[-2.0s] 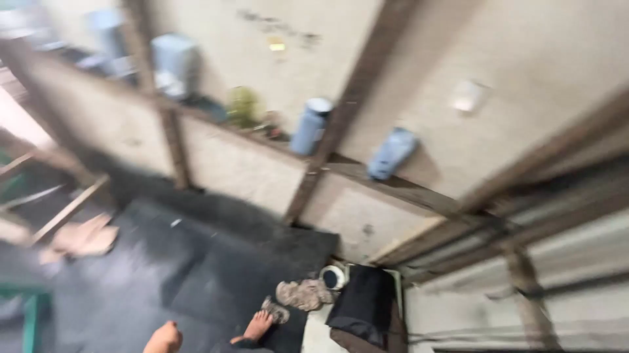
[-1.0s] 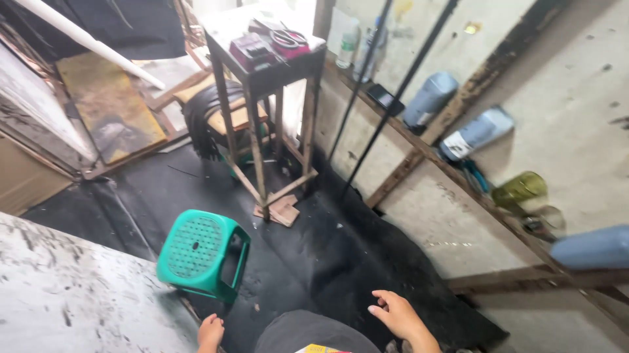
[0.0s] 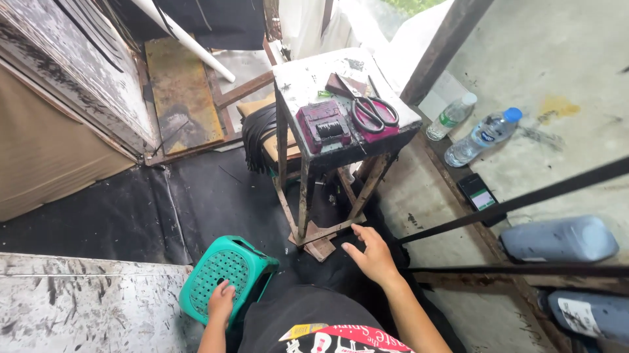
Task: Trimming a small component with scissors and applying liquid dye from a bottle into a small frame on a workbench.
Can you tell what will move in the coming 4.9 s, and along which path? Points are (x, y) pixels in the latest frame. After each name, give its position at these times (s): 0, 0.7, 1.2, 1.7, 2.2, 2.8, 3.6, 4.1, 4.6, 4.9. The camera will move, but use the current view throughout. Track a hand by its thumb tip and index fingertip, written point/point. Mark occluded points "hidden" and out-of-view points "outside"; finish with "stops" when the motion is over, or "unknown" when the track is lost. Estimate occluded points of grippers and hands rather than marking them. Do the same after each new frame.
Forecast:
left hand: (231, 288)/(228, 282) (239, 207)/(240, 201) (246, 147)/(246, 137) unknown
right hand: (346, 247)/(352, 227) (342, 202)/(352, 191) (338, 199)/(350, 186) (340, 251)/(349, 244) (348, 291)/(357, 285) (331, 223)/(348, 212) (308, 135)/(347, 115) (307, 134)/(345, 113) (307, 134)/(346, 116) (306, 130)/(343, 111)

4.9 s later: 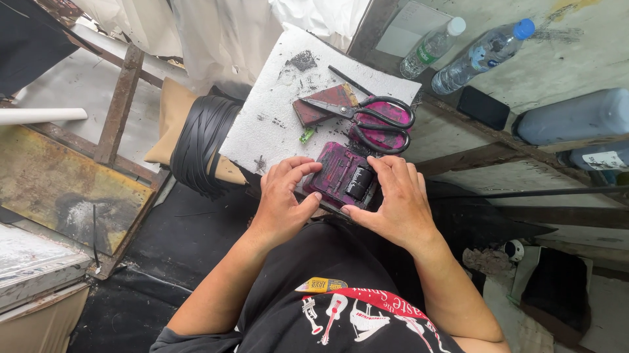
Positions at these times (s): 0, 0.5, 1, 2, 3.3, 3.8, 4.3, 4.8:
left hand: (320, 198)/(322, 167) (317, 200)/(321, 168) (315, 193)/(323, 165) (313, 182)/(325, 164) (329, 209)/(343, 177) (344, 178)/(338, 172) (333, 164)/(326, 170) (289, 170)/(272, 129)
right hand: (347, 211)/(369, 161) (333, 200)/(354, 156) (331, 199)/(352, 154) (331, 198)/(352, 154) (341, 198)/(355, 158) (341, 192)/(352, 156) (334, 202)/(356, 157) (346, 216)/(374, 160)

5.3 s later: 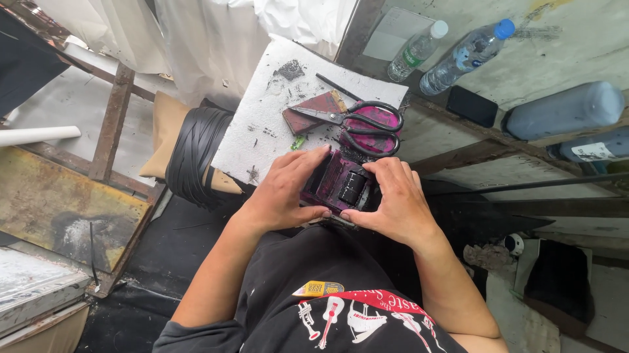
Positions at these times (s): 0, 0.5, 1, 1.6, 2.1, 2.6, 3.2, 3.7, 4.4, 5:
dye-stained purple roller box cover: (333, 180) (334, 182) (335, 179) (335, 182) (333, 185) (332, 184) (324, 184) (253, 176) (226, 154) (230, 160)
left hand: (330, 214)/(328, 148) (323, 213)/(348, 144) (321, 211)/(341, 153) (320, 208)/(345, 150) (320, 207)/(343, 158) (320, 208)/(341, 159) (331, 212)/(332, 179) (279, 217)/(241, 144) (180, 174)/(256, 155) (185, 168)/(241, 194)
right hand: (347, 216)/(363, 167) (345, 216)/(363, 167) (345, 214)/(365, 164) (347, 211)/(370, 170) (355, 177)/(359, 169) (356, 175)/(357, 171) (380, 195)/(377, 171) (373, 203)/(373, 178) (391, 185)/(388, 170) (385, 177)/(382, 172)

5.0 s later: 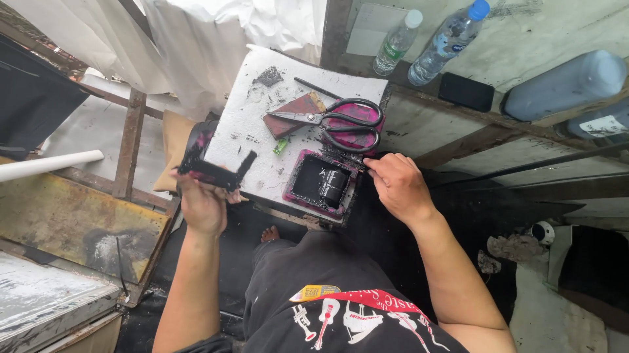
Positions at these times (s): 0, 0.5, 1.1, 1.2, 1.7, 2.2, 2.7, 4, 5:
dye-stained purple roller box cover: (211, 167) (265, 149) (305, 162) (308, 162) (310, 163) (316, 157) (306, 172) (299, 169) (300, 160)
thin dye-stained metal stick: (352, 161) (378, 161) (355, 154) (354, 153) (355, 154) (362, 149) (348, 155) (324, 171) (325, 172)
left hand: (168, 178)/(226, 199) (247, 151)/(273, 186) (280, 166)/(294, 187) (281, 166)/(296, 187) (291, 187)/(312, 161) (315, 195)/(283, 129) (303, 207)/(287, 142) (291, 206)/(283, 140) (288, 195)/(298, 127)
right hand: (371, 170)/(367, 166) (393, 164)/(387, 160) (358, 164)/(359, 156) (355, 165)/(358, 157) (363, 164)/(369, 157) (366, 163)/(374, 158) (363, 160)/(362, 156) (335, 170)/(331, 172) (334, 159)/(333, 165)

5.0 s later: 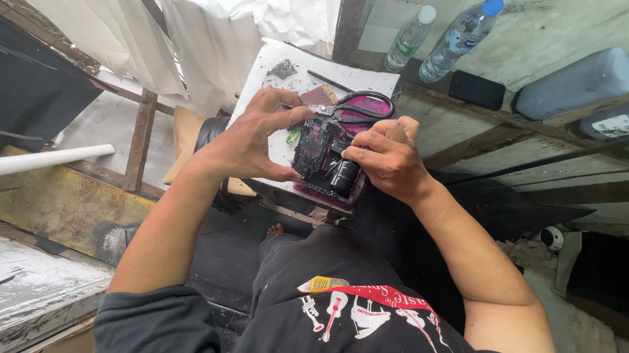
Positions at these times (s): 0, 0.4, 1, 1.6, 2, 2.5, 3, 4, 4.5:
dye-stained purple roller box cover: (314, 150) (309, 151) (295, 153) (301, 143) (301, 147) (296, 149) (304, 160) (295, 160) (300, 173)
thin dye-stained metal stick: (339, 162) (345, 160) (328, 189) (319, 190) (312, 193) (329, 190) (319, 189) (325, 200) (318, 189)
left hand: (302, 184)/(314, 118) (290, 182)/(306, 118) (274, 179)/(295, 118) (289, 168)/(296, 110) (290, 175)/(294, 117) (281, 176)/(291, 120) (280, 175)/(308, 136) (281, 167)/(299, 138) (285, 165)/(309, 161)
right hand: (348, 149)/(347, 156) (361, 149)/(360, 156) (346, 201)/(346, 209) (330, 201)/(331, 200) (322, 203)/(322, 203) (338, 210)/(334, 208) (333, 203)/(327, 200) (339, 216)/(335, 220) (331, 199)/(326, 199)

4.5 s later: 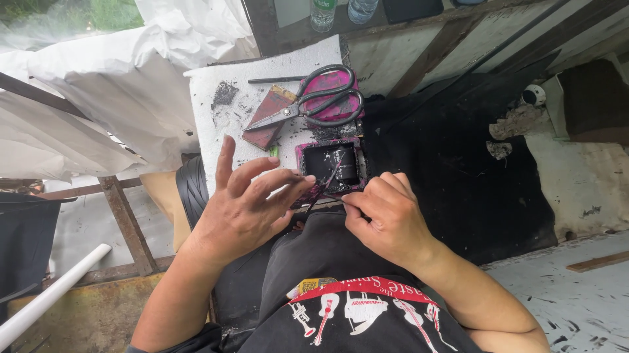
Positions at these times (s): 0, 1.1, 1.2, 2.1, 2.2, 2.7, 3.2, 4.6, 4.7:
dye-stained purple roller box cover: (310, 194) (315, 203) (321, 211) (322, 225) (322, 226) (318, 222) (304, 213) (291, 178) (292, 179)
thin dye-stained metal stick: (332, 196) (374, 176) (369, 177) (337, 195) (337, 196) (342, 188) (349, 195) (343, 165) (342, 165)
left hand: (289, 194)/(312, 179) (305, 213)/(318, 219) (310, 225)/(325, 231) (279, 222)/(333, 246) (279, 222)/(334, 245) (272, 221)/(327, 242) (261, 211)/(310, 233) (281, 222)/(262, 151) (283, 223)/(264, 151)
right hand: (349, 197)/(345, 201) (389, 183)/(386, 183) (388, 183)/(384, 180) (359, 191)/(353, 197) (358, 190)/(353, 197) (363, 188)/(360, 194) (369, 200)/(364, 205) (357, 173)/(353, 169) (357, 172)/(352, 168)

